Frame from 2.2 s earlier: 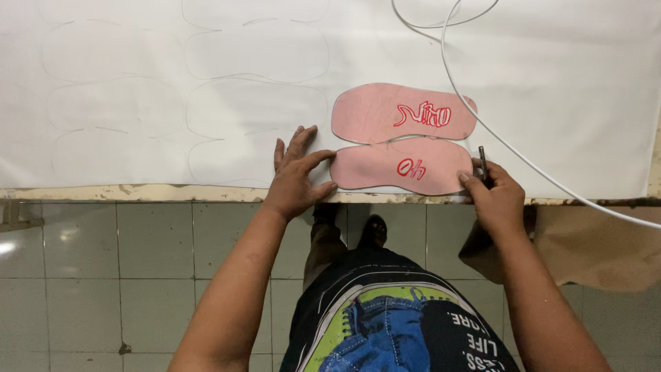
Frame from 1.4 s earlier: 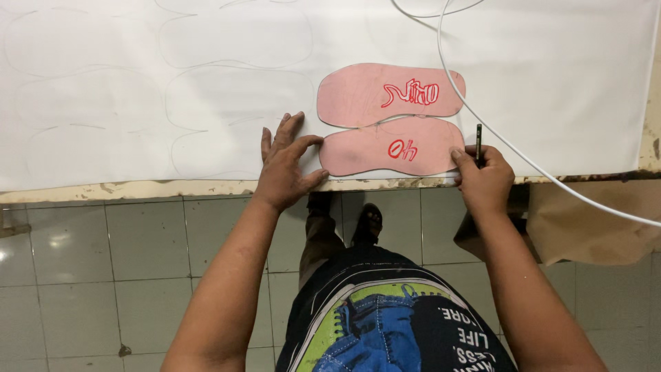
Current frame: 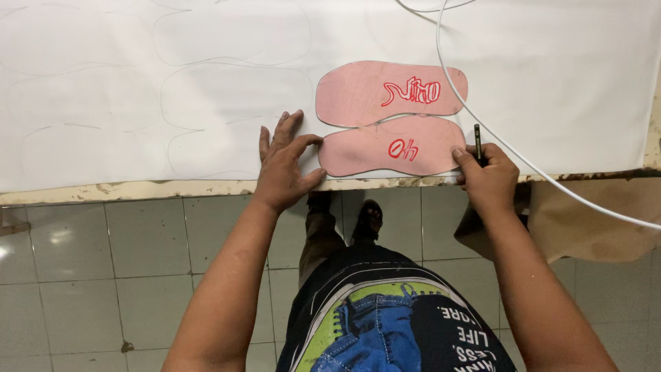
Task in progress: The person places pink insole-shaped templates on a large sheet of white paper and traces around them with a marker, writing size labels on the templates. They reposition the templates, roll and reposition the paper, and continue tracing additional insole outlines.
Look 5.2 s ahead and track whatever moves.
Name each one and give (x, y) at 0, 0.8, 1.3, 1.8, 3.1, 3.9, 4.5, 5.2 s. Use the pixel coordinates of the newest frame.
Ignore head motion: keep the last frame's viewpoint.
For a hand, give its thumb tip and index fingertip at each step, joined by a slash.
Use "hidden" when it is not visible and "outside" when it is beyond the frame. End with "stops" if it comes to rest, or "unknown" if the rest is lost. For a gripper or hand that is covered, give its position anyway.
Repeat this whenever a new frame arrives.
joined pair of pink insole templates: (391, 119) (392, 110) (400, 97) (401, 101) (380, 108) (376, 109) (377, 107) (383, 102)
black marker pen: (478, 144) (474, 130) (347, 117) (323, 113) (447, 40) (460, 116) (417, 172) (326, 175)
left hand: (322, 173)/(321, 145) (394, 190)/(394, 152) (404, 200)/(409, 151) (401, 170)/(405, 151) (374, 189)/(387, 153) (373, 191)/(381, 157) (385, 129)/(386, 140) (379, 109)/(387, 135)
right hand: (457, 151)/(462, 154) (457, 139)/(473, 143) (336, 136)/(338, 132) (317, 125)/(324, 125) (428, 47)/(430, 47) (446, 118)/(447, 114) (401, 171)/(405, 165) (314, 173)/(312, 162)

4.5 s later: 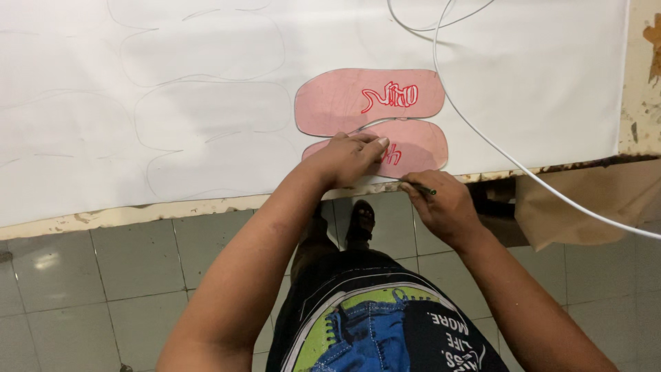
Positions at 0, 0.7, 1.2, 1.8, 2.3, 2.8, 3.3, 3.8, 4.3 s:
joined pair of pink insole templates: (372, 122) (378, 117) (372, 121) (372, 120) (375, 128) (376, 91) (377, 12) (369, 9) (369, 11)
black marker pen: (418, 187) (329, 198) (402, 121) (385, 136) (450, 129) (464, 82) (472, 9) (454, 18) (458, 19)
left hand: (383, 145)/(382, 153) (375, 125)/(383, 148) (364, 186)/(375, 165) (365, 188)/(377, 164) (364, 184)/(372, 163) (317, 123)/(319, 116) (305, 73)/(282, 48) (299, 74)/(290, 55) (303, 82)/(293, 58)
right hand: (403, 187)/(406, 181) (317, 197)/(315, 187) (388, 125)/(386, 125) (374, 137)/(377, 130) (447, 143)/(458, 134) (438, 103)/(437, 109) (445, 25)/(444, 34) (433, 43)/(442, 41) (438, 43)/(442, 42)

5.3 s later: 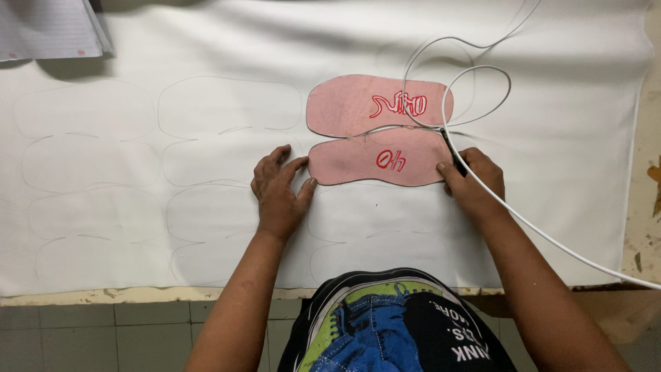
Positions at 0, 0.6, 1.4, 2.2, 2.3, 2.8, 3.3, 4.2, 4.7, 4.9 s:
joined pair of pink insole templates: (381, 130) (377, 130) (384, 126) (381, 115) (379, 120) (387, 116) (381, 135) stops
black marker pen: (453, 152) (435, 147) (304, 144) (340, 126) (358, 122) (309, 84) (322, 76) (484, 95) (450, 131) (480, 162)
left hand: (314, 186)/(306, 164) (395, 216)/(389, 170) (392, 221)/(384, 187) (390, 223)/(388, 186) (392, 220)/(392, 169) (390, 222)/(391, 175) (392, 221)/(393, 172) (393, 221)/(395, 173) (390, 218)/(394, 172) (390, 205)/(391, 173)
right hand: (441, 166)/(451, 171) (429, 160)/(441, 155) (302, 163)/(311, 160) (332, 136)/(338, 135) (345, 132)/(351, 131) (302, 99)/(311, 98) (311, 88)/(317, 86) (464, 97)/(469, 99) (434, 132)/(432, 130) (464, 163)/(468, 158)

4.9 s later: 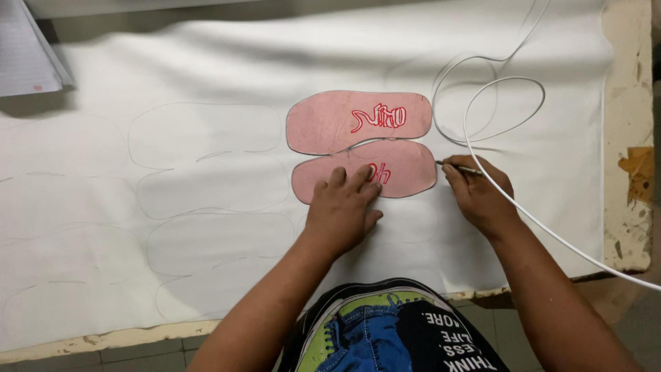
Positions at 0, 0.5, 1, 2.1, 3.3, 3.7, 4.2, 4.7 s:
joined pair of pink insole templates: (362, 146) (363, 141) (367, 143) (360, 137) (492, 230) (513, 227) (511, 233) (511, 233)
black marker pen: (462, 168) (383, 206) (320, 213) (371, 151) (588, 261) (617, 250) (592, 247) (590, 246)
left hand: (377, 218)/(376, 185) (370, 146)/(372, 168) (357, 138)/(369, 166) (355, 198)/(363, 177) (345, 195)/(328, 176) (456, 289)/(445, 251) (450, 289)/(450, 259) (451, 290)/(450, 261)
right hand: (447, 170)/(449, 165) (373, 209)/(371, 199) (306, 216)/(301, 206) (360, 153)/(361, 149) (554, 271)/(562, 263) (589, 263)/(593, 251) (574, 262)/(574, 253) (573, 261)/(575, 246)

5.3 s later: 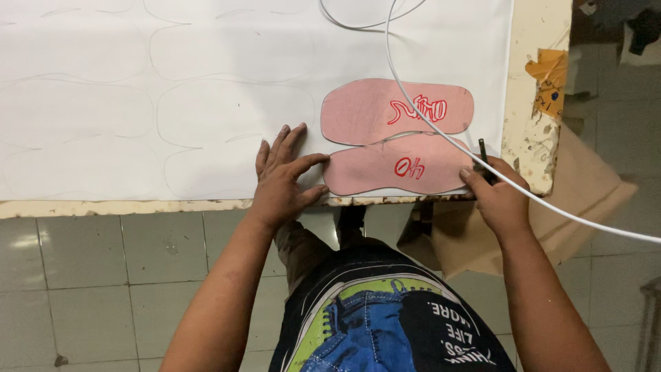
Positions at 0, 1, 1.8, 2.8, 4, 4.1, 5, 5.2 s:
black marker pen: (484, 158) (474, 154) (340, 144) (351, 87) (493, 132) (478, 135) (467, 208) (440, 202)
left hand: (329, 194)/(327, 161) (364, 196)/(373, 174) (395, 208)/(404, 183) (400, 208)/(403, 176) (388, 210)/(404, 171) (388, 210)/(403, 172) (408, 163)/(398, 174) (406, 155)/(398, 169)
right hand: (464, 172)/(472, 161) (457, 169)/(471, 152) (331, 151)/(337, 148) (330, 97)/(335, 93) (476, 131)/(480, 128) (459, 135)/(462, 133) (452, 202)/(456, 195) (424, 202)/(429, 195)

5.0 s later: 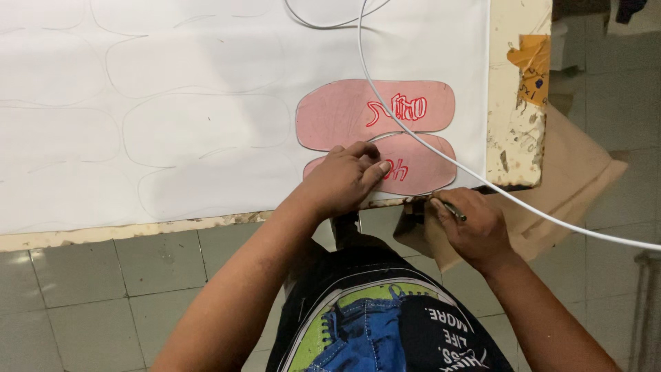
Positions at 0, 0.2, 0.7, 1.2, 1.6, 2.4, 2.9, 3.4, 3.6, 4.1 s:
joined pair of pink insole templates: (378, 135) (378, 136) (380, 135) (379, 135) (377, 135) (377, 137) (378, 132) outside outside (376, 15)
black marker pen: (450, 209) (422, 205) (326, 221) (400, 210) (406, 136) (428, 137) (462, 139) outside outside (469, 33)
left hand: (386, 167)/(379, 177) (383, 159)/(378, 171) (381, 141)/(374, 171) (367, 170)/(375, 161) (358, 200)/(371, 177) (353, 203)/(368, 177) (335, 182)/(350, 150) (281, 56)/(263, 11) (286, 60)/(263, 13) (294, 80)/(286, 39)
right hand: (434, 203)/(438, 196) (405, 206)/(410, 199) (324, 221)/(316, 208) (370, 205)/(375, 206) (388, 139)/(387, 138) (411, 139)/(409, 140) (442, 152)/(442, 149) outside (447, 3)/(448, 7) (445, 53)/(452, 54)

